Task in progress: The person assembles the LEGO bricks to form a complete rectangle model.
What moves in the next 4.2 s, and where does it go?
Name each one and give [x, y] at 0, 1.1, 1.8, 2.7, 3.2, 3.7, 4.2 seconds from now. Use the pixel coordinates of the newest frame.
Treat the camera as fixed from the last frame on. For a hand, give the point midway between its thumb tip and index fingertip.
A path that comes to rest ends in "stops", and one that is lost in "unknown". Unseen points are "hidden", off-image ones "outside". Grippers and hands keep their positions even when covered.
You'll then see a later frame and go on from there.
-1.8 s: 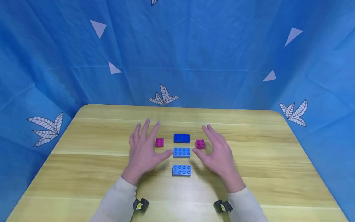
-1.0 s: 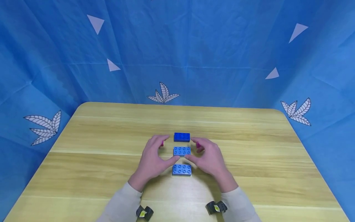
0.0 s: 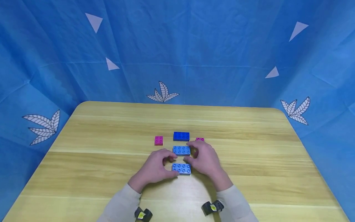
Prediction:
light blue 2x4 brick: [181, 169] [179, 168] [174, 165] [170, 162] [170, 160] stops
light blue 2x4 brick: [181, 150] [182, 151] [184, 151] [188, 154] [189, 156] stops
left hand: [179, 165] [178, 168] [173, 165] [168, 162] [169, 160] [170, 159] [171, 157]
right hand: [187, 151] [187, 150] [189, 151] [193, 154] [194, 156] stops

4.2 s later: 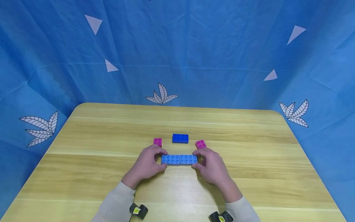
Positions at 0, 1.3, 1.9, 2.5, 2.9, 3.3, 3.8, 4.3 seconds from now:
right hand: [194, 160] [192, 160] [191, 150] [189, 144] [189, 140] stops

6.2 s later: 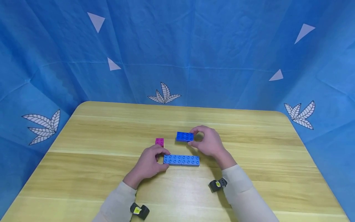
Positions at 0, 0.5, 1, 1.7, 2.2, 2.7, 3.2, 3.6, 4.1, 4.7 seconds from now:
dark blue 2x4 brick: [185, 137] [187, 140] [186, 145] [184, 152] [183, 155] [183, 156] stops
left hand: [171, 160] [171, 160] [171, 160] [172, 160] [171, 159] [171, 160] [171, 159] [172, 159] [177, 157] [178, 158]
right hand: [190, 138] [193, 142] [192, 147] [190, 153] [189, 156] [189, 158] stops

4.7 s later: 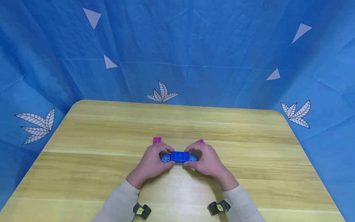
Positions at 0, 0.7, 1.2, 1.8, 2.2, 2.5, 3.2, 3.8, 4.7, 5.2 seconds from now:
left hand: [176, 157] [176, 157] [176, 157] [176, 157] [176, 157] [176, 157] [176, 157] [174, 155] [162, 139] [162, 140]
right hand: [185, 158] [184, 159] [185, 159] [185, 158] [185, 158] [189, 158] [194, 160] stops

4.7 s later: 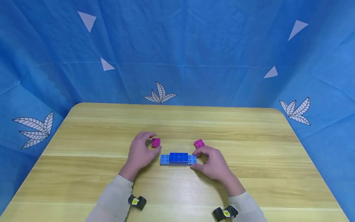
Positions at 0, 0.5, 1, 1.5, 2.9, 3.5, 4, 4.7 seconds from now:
magenta 2x2 brick: [156, 142] [156, 142] [156, 143] [156, 143] [162, 153] [163, 155] stops
left hand: [161, 140] [160, 141] [161, 142] [161, 143] [168, 154] [169, 155] stops

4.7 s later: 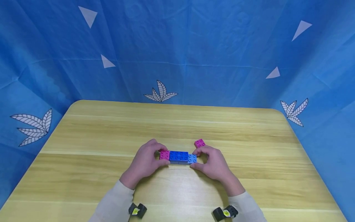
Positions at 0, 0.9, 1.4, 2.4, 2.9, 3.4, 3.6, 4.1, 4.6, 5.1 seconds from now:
right hand: [193, 160] [193, 159] [193, 159] [202, 153] [203, 145] [200, 144] [200, 144] [200, 144] [199, 144] [197, 150]

